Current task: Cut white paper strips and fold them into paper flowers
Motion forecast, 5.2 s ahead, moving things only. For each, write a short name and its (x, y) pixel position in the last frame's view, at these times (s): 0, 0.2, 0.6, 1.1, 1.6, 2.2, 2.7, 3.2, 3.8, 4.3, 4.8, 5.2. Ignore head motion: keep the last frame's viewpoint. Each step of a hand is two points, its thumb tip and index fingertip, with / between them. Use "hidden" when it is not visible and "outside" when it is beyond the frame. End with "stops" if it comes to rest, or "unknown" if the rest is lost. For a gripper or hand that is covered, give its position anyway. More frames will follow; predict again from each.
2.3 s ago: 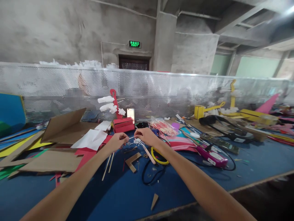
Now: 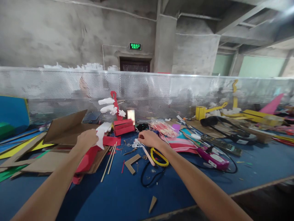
white paper sheet: (99, 136) (114, 133) (128, 139) (132, 137) (128, 138) (128, 138) (127, 138) (126, 139) (125, 138) (121, 136) (120, 135) (115, 131)
yellow-handled scissors: (158, 155) (158, 155) (158, 155) (158, 155) (158, 155) (158, 155) (158, 155) (158, 155) (158, 155) (158, 155) (155, 151) (155, 140)
left hand: (96, 137)/(96, 137) (112, 130)/(111, 131) (128, 136)/(126, 134) (125, 132)/(122, 127) (128, 136)/(120, 123) (126, 138)/(128, 138) (127, 138)/(130, 135) (127, 139)/(130, 135) (130, 142)/(132, 138) (125, 139)/(127, 134) (123, 139)/(125, 133) (121, 136)/(121, 129)
right hand: (139, 140)/(140, 140) (131, 139)/(132, 140) (128, 141)/(128, 140) (132, 139)/(130, 132) (134, 138)/(131, 133) (133, 138)/(131, 134) (132, 137)/(129, 135) (130, 137)/(129, 133) (130, 138)/(129, 132) (145, 127)/(144, 124) (156, 158)/(159, 151) (157, 143)/(157, 140)

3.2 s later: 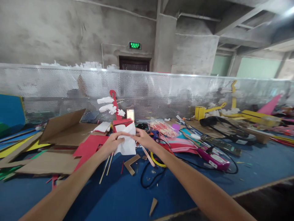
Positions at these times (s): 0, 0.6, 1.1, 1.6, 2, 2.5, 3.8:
white paper sheet: (126, 139) (125, 138) (121, 136) (119, 135) (114, 131) (106, 125) (104, 122)
yellow-handled scissors: (157, 157) (157, 157) (157, 157) (156, 152) (157, 140) (142, 133) (133, 137)
left hand: (126, 139)/(130, 135) (129, 142)/(132, 138) (125, 138)/(126, 134) (123, 138)/(124, 132) (120, 135)/(120, 129) (115, 129)/(112, 124) (115, 128)/(112, 121)
right hand: (130, 137)/(129, 133) (130, 137)/(129, 132) (145, 127)/(144, 124) (156, 158)/(159, 151) (157, 143)/(157, 140) (139, 139)/(138, 133) (132, 139)/(136, 142)

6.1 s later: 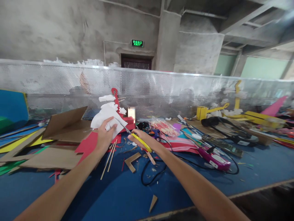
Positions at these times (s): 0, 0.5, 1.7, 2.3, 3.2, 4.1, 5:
white paper sheet: (107, 119) (107, 119) (113, 122) (115, 125) (121, 128) (97, 138) (91, 139)
yellow-handled scissors: (133, 134) (133, 134) (134, 133) (135, 132) (138, 131) (154, 140) (158, 153)
white paper strip: hidden hidden hidden hidden (128, 117) (128, 117) (126, 134)
left hand: (117, 125)/(114, 118) (115, 124)/(113, 117) (122, 127)/(118, 116) (126, 129)/(123, 119) (129, 133)/(128, 123) (96, 137)/(98, 129) unknown
right hand: (128, 138)/(131, 137) (128, 138)/(131, 138) (129, 135)/(130, 135) (129, 134)/(133, 134) (131, 132)/(133, 132) (152, 143)/(155, 142) (147, 139)/(151, 139)

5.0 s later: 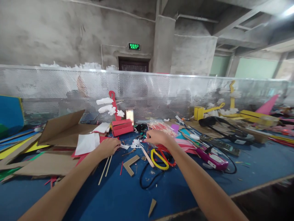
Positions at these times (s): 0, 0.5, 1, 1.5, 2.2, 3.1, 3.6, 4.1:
white paper strip: (124, 136) (122, 146) (122, 147) (127, 136) (124, 143) (129, 142) stops
right hand: (146, 141)/(149, 141) (143, 142)/(144, 141) (142, 143)/(143, 142) (130, 141)/(130, 142) (130, 137)/(130, 135) stops

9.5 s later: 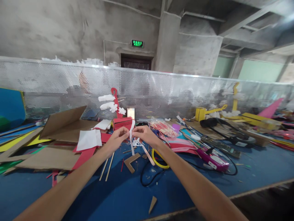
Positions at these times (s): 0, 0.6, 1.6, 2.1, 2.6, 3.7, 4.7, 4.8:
white paper strip: (131, 137) (130, 137) (130, 134) (129, 136) (144, 130) (129, 136) (132, 140) (132, 140)
white paper strip: hidden hidden hidden (120, 131) (118, 136) (120, 154) stops
left hand: (131, 133)/(129, 135) (130, 132)/(127, 135) (125, 137)/(127, 138) (117, 134)/(118, 134) (120, 133)/(118, 136) (127, 132)/(125, 134) (131, 140)/(128, 140) (131, 141)/(129, 141)
right hand: (133, 134)/(131, 136) (132, 135)/(132, 136) (135, 138)/(136, 138) (139, 135)/(141, 135) (144, 127)/(146, 128) (132, 141)/(132, 137) (131, 149)/(130, 139) (132, 146)/(130, 140)

